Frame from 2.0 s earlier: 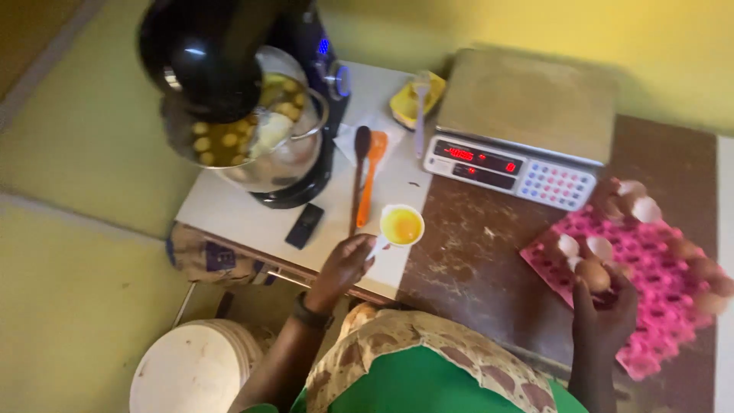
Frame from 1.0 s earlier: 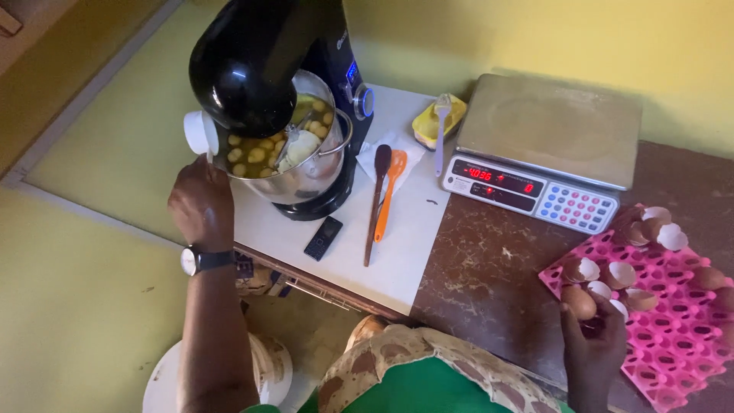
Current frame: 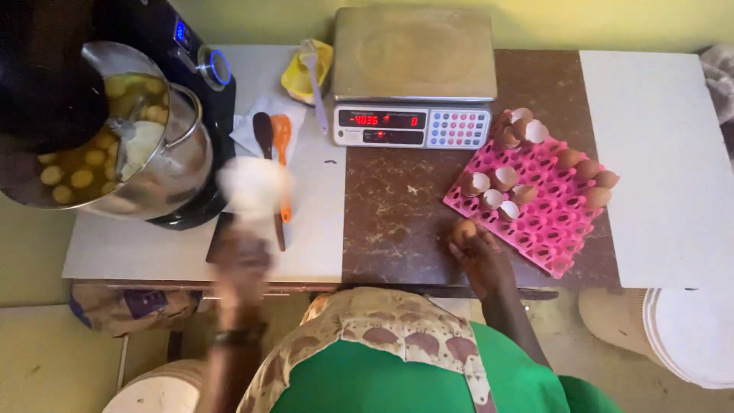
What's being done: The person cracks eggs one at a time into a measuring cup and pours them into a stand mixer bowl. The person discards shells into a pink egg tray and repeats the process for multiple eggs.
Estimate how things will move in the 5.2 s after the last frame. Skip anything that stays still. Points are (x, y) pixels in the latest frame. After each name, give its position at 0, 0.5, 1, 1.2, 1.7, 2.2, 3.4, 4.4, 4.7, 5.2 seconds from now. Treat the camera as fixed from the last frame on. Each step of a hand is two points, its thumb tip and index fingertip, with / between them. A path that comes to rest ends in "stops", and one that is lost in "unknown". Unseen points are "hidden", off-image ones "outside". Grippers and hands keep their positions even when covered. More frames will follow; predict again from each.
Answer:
white measuring cup: (255, 186) (383, 224) (383, 232) (383, 232) (383, 232) (383, 232) (383, 232) (380, 224) (378, 224) (232, 202)
brown egg: (463, 232) (413, 241) (388, 219) (385, 220) (384, 216) (380, 218) (389, 216) (514, 212) stops
brown egg: (598, 197) (598, 197) (598, 197) (598, 197) (598, 197) (598, 197) (598, 197) (598, 198) (598, 197) (561, 202)
left hand: (237, 233)/(256, 224) (367, 247)/(361, 242) (383, 224)/(387, 208) (387, 226)/(385, 208) (390, 225)/(387, 207) (382, 229)/(383, 208) (379, 229)/(376, 208) (364, 238)/(368, 241) (362, 240)/(363, 250) (217, 255)/(221, 234)
right hand: (469, 232)/(471, 219) (403, 282)/(405, 240) (396, 217)/(393, 207) (389, 223)/(393, 204) (388, 223)/(392, 202) (392, 226)/(391, 205) (393, 220)/(403, 202) (601, 194)/(601, 188) (597, 200)/(600, 207) (553, 201)/(565, 186)

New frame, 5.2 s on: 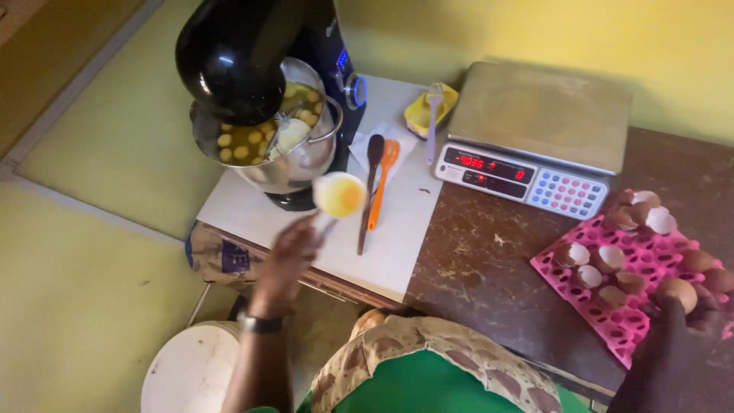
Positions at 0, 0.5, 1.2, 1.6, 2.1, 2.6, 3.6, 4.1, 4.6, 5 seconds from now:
white measuring cup: (339, 195) (191, 130) (177, 106) (173, 150) (388, 214) (455, 260) stops
brown egg: (676, 296) (650, 288) (644, 287) (625, 290) (523, 291) (497, 286) (467, 256) (461, 251) (480, 229) (472, 255)
left hand: (315, 233)/(321, 219) (188, 168)/(184, 148) (191, 148)/(186, 130) (180, 182)/(191, 181) (359, 253)/(365, 253) (427, 279)/(424, 267) (455, 260)/(465, 243) (456, 258)/(462, 246) (466, 234)/(474, 214) (468, 257)/(473, 241)
right hand: (666, 297)/(686, 285) (645, 284)/(662, 278) (637, 284)/(660, 276) (618, 290)/(641, 282) (522, 297)/(539, 282) (468, 323)/(491, 276) (465, 267)/(472, 244) (468, 265)/(466, 244) (475, 236)/(478, 211) (470, 269)/(482, 248)

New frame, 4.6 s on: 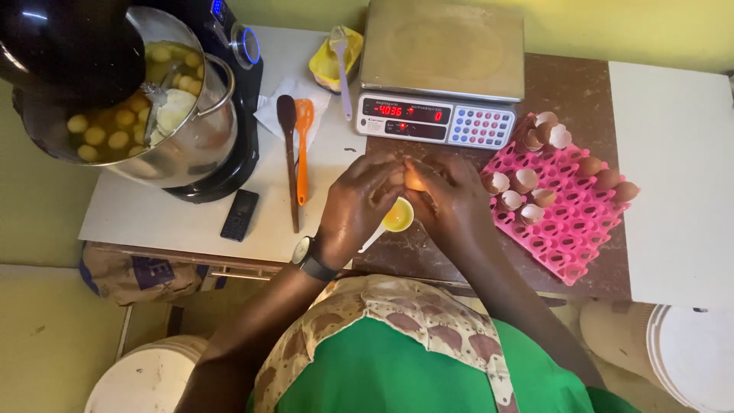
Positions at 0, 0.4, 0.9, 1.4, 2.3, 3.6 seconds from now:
white measuring cup: (396, 215) (396, 215) (396, 215) (392, 212) (244, 167) outside
brown egg: (413, 180) (409, 206) (524, 155) (515, 157) stops
brown egg: (589, 166) (589, 166) (589, 166) (584, 167) (512, 204) (495, 208)
left hand: (401, 188)/(404, 166) (406, 210)/(407, 193) (411, 215)/(418, 196) (379, 232)/(375, 225) (219, 213)/(231, 210) (10, 166)/(24, 168)
right hand: (410, 188)/(408, 162) (409, 221)/(416, 197) (504, 158)/(524, 154) (584, 162)/(583, 149) (511, 202)/(516, 187) (493, 211)/(499, 197)

